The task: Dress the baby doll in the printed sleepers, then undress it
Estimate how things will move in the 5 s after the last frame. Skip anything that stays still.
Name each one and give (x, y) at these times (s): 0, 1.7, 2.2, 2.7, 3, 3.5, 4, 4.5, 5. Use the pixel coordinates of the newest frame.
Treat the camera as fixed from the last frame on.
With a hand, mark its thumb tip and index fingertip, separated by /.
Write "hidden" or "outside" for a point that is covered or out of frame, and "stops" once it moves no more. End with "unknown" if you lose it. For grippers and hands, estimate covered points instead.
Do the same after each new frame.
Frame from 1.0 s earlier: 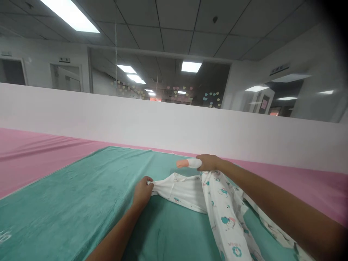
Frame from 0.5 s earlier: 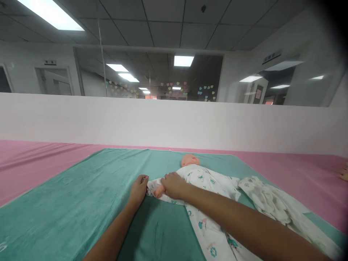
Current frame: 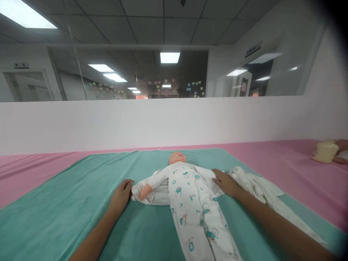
baby doll with white cloth body: (183, 183) (164, 189) (171, 190) (176, 181) stops
white printed baby top: (160, 194) (194, 191) (198, 193) (204, 194) (211, 191) stops
teal-printed white baby pants: (198, 221) (198, 221) (198, 221) (198, 221) (194, 220) (179, 216) (182, 226) (178, 221) (181, 230)
left hand: (134, 182)/(135, 185) (183, 174)/(184, 161) (185, 172)/(183, 166) (175, 189)/(166, 188) (171, 179)/(167, 179) (166, 179)/(163, 178) (165, 210)/(165, 191) (165, 206)/(160, 216) (162, 236)/(169, 204)
right hand: (213, 175)/(210, 171) (236, 170)/(233, 171) (230, 170)/(232, 175) (220, 171)/(217, 174) (204, 194)/(196, 180) (189, 180)/(188, 175) (195, 194)/(198, 196) (198, 210)/(204, 208) (193, 215)/(191, 209)

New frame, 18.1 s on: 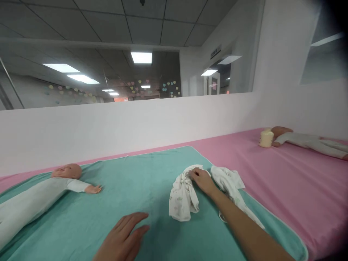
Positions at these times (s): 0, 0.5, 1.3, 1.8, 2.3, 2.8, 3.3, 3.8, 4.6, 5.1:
white printed baby top: (184, 194) (190, 194) (190, 194) (191, 186) (189, 190) stops
white baby wrap shirt with faint print: (231, 185) (229, 195) (129, 226) (124, 240) (120, 245) (119, 241) (134, 237) (146, 241) outside outside
left hand: (140, 238)/(151, 229) (160, 225)/(169, 207) (126, 186)/(146, 185) (119, 186)/(128, 182) (125, 197)/(137, 191) (124, 207)/(139, 200) (134, 203)/(141, 195) (140, 210)/(144, 208) (26, 200)/(44, 187) unknown
right hand: (192, 171)/(193, 178) (219, 170)/(227, 171) (138, 174)/(139, 173) (175, 189)/(168, 181) (133, 184)/(136, 175) (144, 181)/(145, 176) unknown

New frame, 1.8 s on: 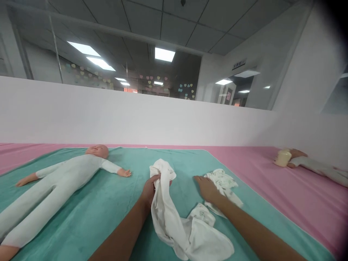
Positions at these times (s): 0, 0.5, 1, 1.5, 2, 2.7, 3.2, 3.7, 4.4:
white printed baby top: (224, 187) (233, 190) stops
white baby wrap shirt with faint print: (182, 221) (186, 224) (188, 220) (194, 221) (200, 226) (213, 226) (184, 256) (166, 197) (165, 185)
left hand: (163, 174)/(167, 171) (176, 184)/(182, 181) (180, 192)/(187, 189) (182, 191)/(183, 185) (185, 199)/(187, 198) (144, 168)/(150, 160) unknown
right hand: (204, 187)/(196, 178) (179, 174)/(175, 166) (192, 173)/(192, 169) unknown

